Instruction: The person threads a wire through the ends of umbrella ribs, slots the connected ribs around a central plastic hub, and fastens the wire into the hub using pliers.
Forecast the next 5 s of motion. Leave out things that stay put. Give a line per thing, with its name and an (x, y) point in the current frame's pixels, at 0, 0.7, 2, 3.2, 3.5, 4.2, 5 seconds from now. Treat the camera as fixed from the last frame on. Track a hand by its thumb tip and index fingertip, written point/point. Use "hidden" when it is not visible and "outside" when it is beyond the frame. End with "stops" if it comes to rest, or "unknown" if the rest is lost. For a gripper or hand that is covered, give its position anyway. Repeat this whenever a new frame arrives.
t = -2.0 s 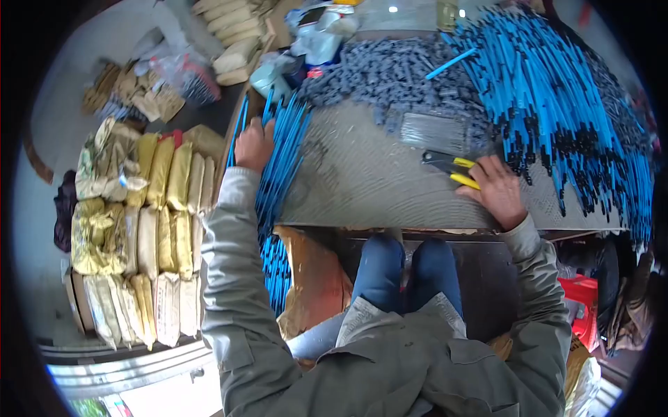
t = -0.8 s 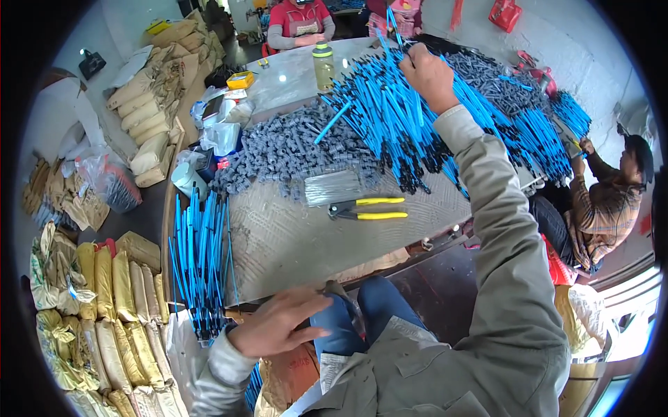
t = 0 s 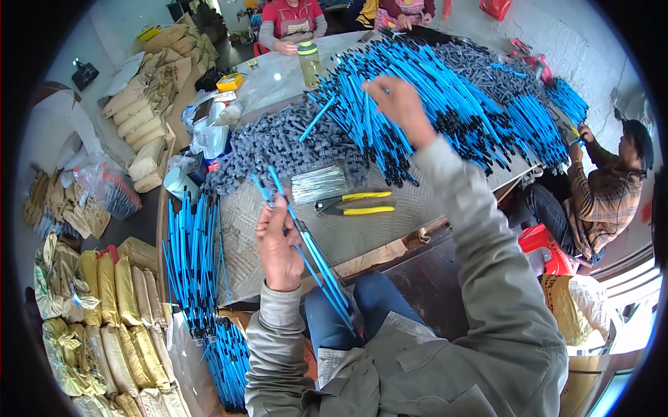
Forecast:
bunch of blue umbrella ribs with black tips: (309, 250) (296, 239) (313, 258) (272, 228) (270, 226) (277, 234) (276, 239)
left hand: (279, 206)/(283, 198) (270, 207)/(288, 199) (290, 218)/(319, 217) (249, 191)/(251, 184) (238, 195)/(240, 185) (228, 206)/(237, 179) (239, 208)/(236, 193)
right hand: (359, 100)/(366, 102) (410, 159)/(403, 157) (381, 59)/(392, 61) (344, 203)/(346, 209) (366, 82)/(379, 83) (357, 223)/(352, 242) (328, 267)/(327, 256)

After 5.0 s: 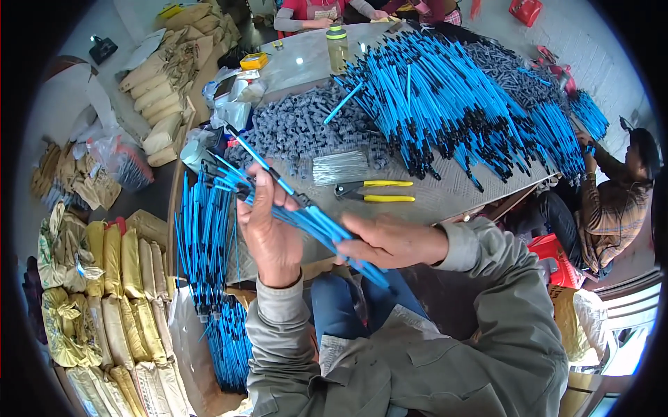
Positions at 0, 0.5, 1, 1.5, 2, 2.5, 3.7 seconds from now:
bunch of blue umbrella ribs with black tips: (300, 217) (264, 213) (288, 223) (270, 334) (312, 292) (317, 264) (296, 283)
left hand: (264, 181)/(263, 166) (238, 186)/(242, 173) (261, 177)/(284, 167) (190, 318)/(210, 297) (292, 269)/(300, 255) (299, 234)/(300, 231) (284, 258)/(284, 254)
right hand: (349, 251)/(348, 239) (375, 75)/(387, 71) (355, 77)/(358, 75) (346, 175)/(354, 165) (353, 215)/(362, 207) (362, 207)/(365, 205) (357, 291)/(363, 290)

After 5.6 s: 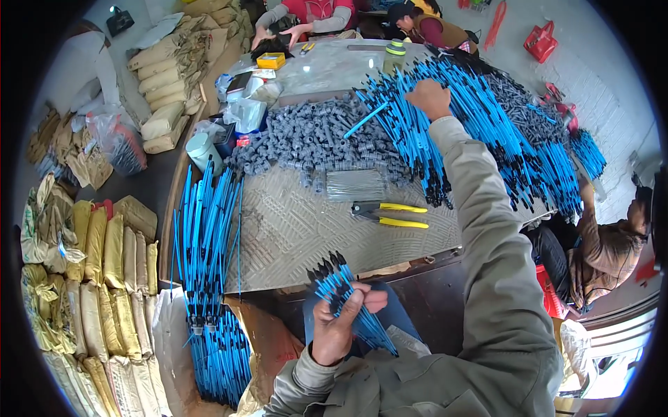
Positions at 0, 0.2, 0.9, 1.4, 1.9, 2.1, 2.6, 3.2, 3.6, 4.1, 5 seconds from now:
bunch of blue umbrella ribs with black tips: (352, 303) (352, 307) (306, 315) (385, 349) (333, 317) (340, 324) (358, 344) (342, 269) (338, 268) (343, 270) (338, 272)
thin silver wire: hidden hidden hidden hidden hidden hidden hidden hidden (366, 205) (365, 252) (360, 259)
left hand: (356, 294)/(367, 288) (350, 292)/(358, 286) (319, 302)/(309, 293) (403, 350)/(404, 332) (419, 341)/(403, 307) (413, 360)/(402, 310) (363, 365)/(370, 336) (355, 279)/(359, 267) (352, 278)/(354, 264) (351, 281)/(351, 262) (351, 288)/(340, 264)
right hand: (406, 93)/(419, 89) (402, 65)/(406, 70) (354, 310)/(361, 304) (407, 290)/(390, 270) (370, 329)/(342, 326) (397, 359)/(351, 335) (392, 249)/(328, 265) (351, 182)/(350, 179) (373, 195)/(368, 193) (387, 259)/(379, 247) (384, 270)/(376, 255)

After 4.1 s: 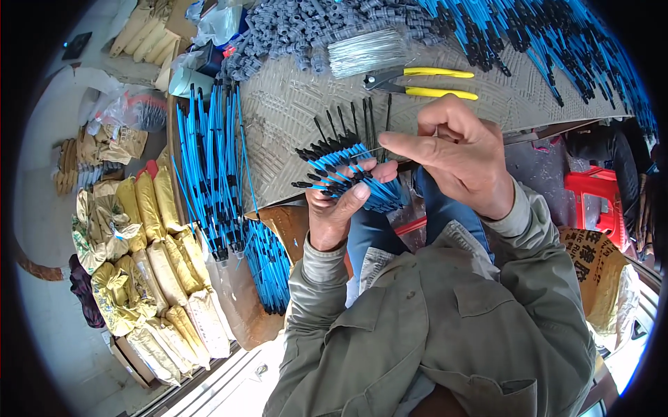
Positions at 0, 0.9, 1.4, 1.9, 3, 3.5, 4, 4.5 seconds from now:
bunch of blue umbrella ribs with black tips: (353, 174) (348, 177) (346, 178) (348, 179) (347, 179) (340, 177) (340, 179) (345, 181)
thin silver wire: (372, 150) (362, 164) (357, 170) (355, 170) (349, 172) (346, 177) stops
left hand: (365, 189)/(363, 160) (368, 197)/(350, 165) (367, 196)/(350, 166) (365, 195)/(350, 167) (345, 193)/(345, 166) (346, 191)/(350, 171) (349, 198)/(349, 168) (351, 204)/(353, 168)
right hand: (411, 155)/(388, 142) (406, 173)/(382, 157) (403, 177)/(375, 162) (393, 172)/(367, 162) (396, 169)/(365, 160) (392, 184)/(364, 170) (388, 180)/(364, 170) (379, 176)/(369, 169)

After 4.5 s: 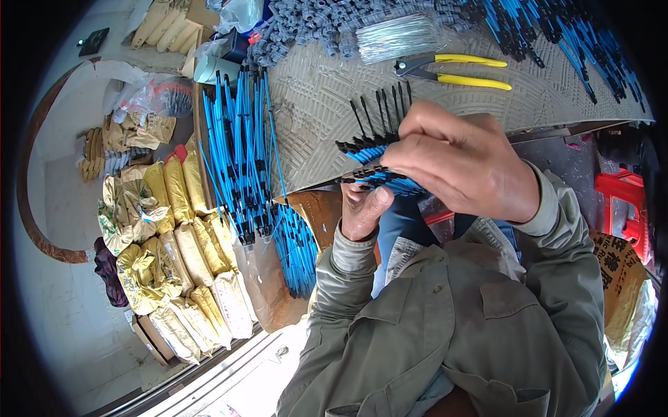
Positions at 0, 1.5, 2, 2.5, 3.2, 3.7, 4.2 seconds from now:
bunch of blue umbrella ribs with black tips: (376, 169) (370, 166) (383, 156) (382, 157) (382, 158) (380, 158) (378, 162)
thin silver wire: (378, 170) (362, 183) (385, 131) (364, 163) (362, 165) (361, 166) (360, 172)
thin silver wire: hidden hidden hidden (392, 100) (393, 118) (391, 128) (385, 132)
left hand: (381, 193)/(384, 156) (415, 190)/(404, 160) (414, 176)/(414, 151) (411, 175)/(410, 159) (412, 177)/(407, 149) (407, 176)/(406, 150) (408, 181)/(412, 160)
right hand: (410, 166)/(400, 159) (395, 160)/(381, 147) (391, 29)/(396, 31) (410, 101)/(410, 91) (412, 123)/(396, 106) (405, 127)/(392, 123) (401, 139)/(404, 133)

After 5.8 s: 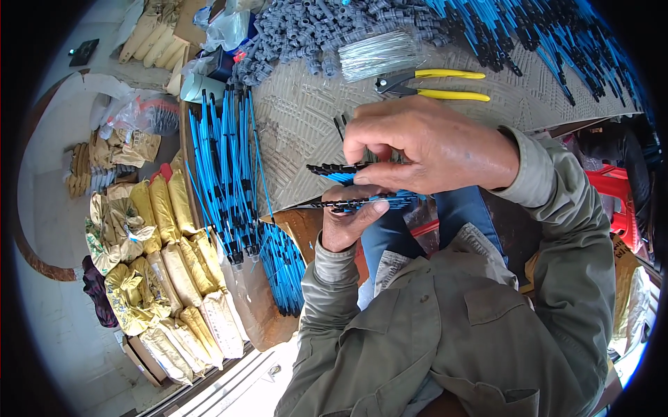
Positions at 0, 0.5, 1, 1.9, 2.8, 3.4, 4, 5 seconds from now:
bunch of blue umbrella ribs with black tips: (350, 185) (345, 191) (347, 191) (360, 183) (367, 179) (358, 186) (357, 192) (373, 183)
thin silver wire: (342, 203) (342, 210) (344, 209) (365, 201) (373, 197) (365, 204) (365, 210) (384, 203)
thin silver wire: (355, 167) (351, 165) (348, 172) (347, 173) (347, 168) (336, 178) (336, 181) (363, 169)
left hand: (388, 208)/(385, 193) (384, 213)/(376, 199) (387, 210)/(382, 195) (398, 210)/(397, 192) (403, 207)/(402, 192) (401, 207)/(398, 195) (395, 212)/(386, 197) (408, 208)/(411, 189)
right hand: (375, 168)/(373, 157) (373, 168)/(374, 159) (372, 175)/(358, 166) (369, 176)/(356, 163) (362, 172)/(348, 161) (352, 177)/(339, 169) (346, 187)/(331, 175) (384, 165)/(398, 153)

